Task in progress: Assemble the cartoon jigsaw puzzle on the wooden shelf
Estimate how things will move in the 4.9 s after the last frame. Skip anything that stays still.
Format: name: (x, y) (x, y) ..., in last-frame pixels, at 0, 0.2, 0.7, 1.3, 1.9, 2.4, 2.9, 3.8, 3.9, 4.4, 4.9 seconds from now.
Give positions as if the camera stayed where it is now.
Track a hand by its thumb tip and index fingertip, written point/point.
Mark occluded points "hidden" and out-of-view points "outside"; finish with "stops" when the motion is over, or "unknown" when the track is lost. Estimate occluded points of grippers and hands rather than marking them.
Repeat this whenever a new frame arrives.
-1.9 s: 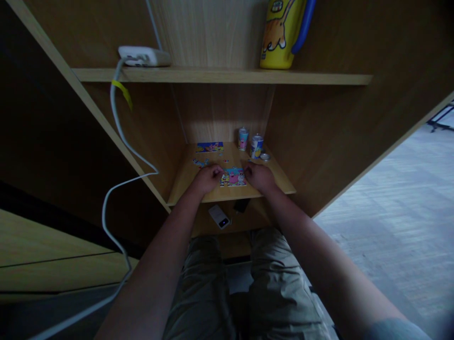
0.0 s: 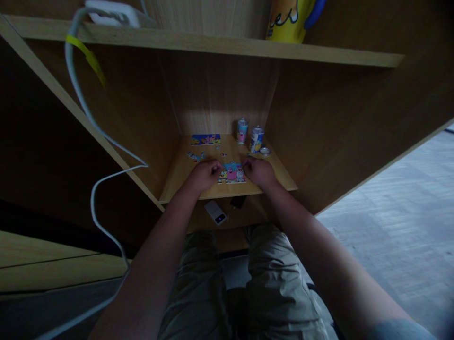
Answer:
left hand: (221, 170)/(223, 173) (221, 170)/(223, 172) (220, 167)/(220, 170) (216, 162)/(215, 164) (219, 163)/(216, 164) (219, 164)/(214, 162) (220, 165)/(215, 164) (217, 166)/(217, 166) (219, 167)/(219, 168) (230, 175)/(224, 177) (228, 174)/(224, 177)

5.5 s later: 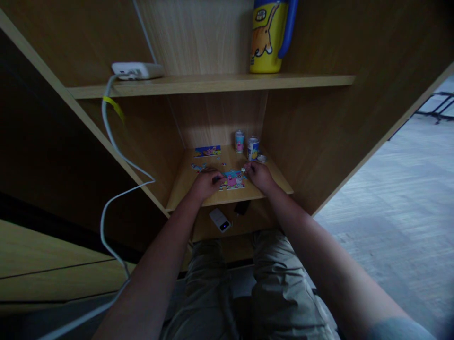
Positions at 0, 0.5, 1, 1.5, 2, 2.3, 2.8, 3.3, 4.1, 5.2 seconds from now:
small white and yellow jigsaw piece: (243, 170) (243, 170) (238, 172) (230, 176) (223, 180) (224, 182) (225, 180) (223, 184) stops
right hand: (246, 166)/(244, 171) (245, 167)/(243, 171) (239, 172)/(239, 173) (232, 178)/(230, 177) (227, 187)/(223, 182) (228, 184)/(226, 184) (226, 183)/(225, 182) (225, 188)/(226, 188) stops

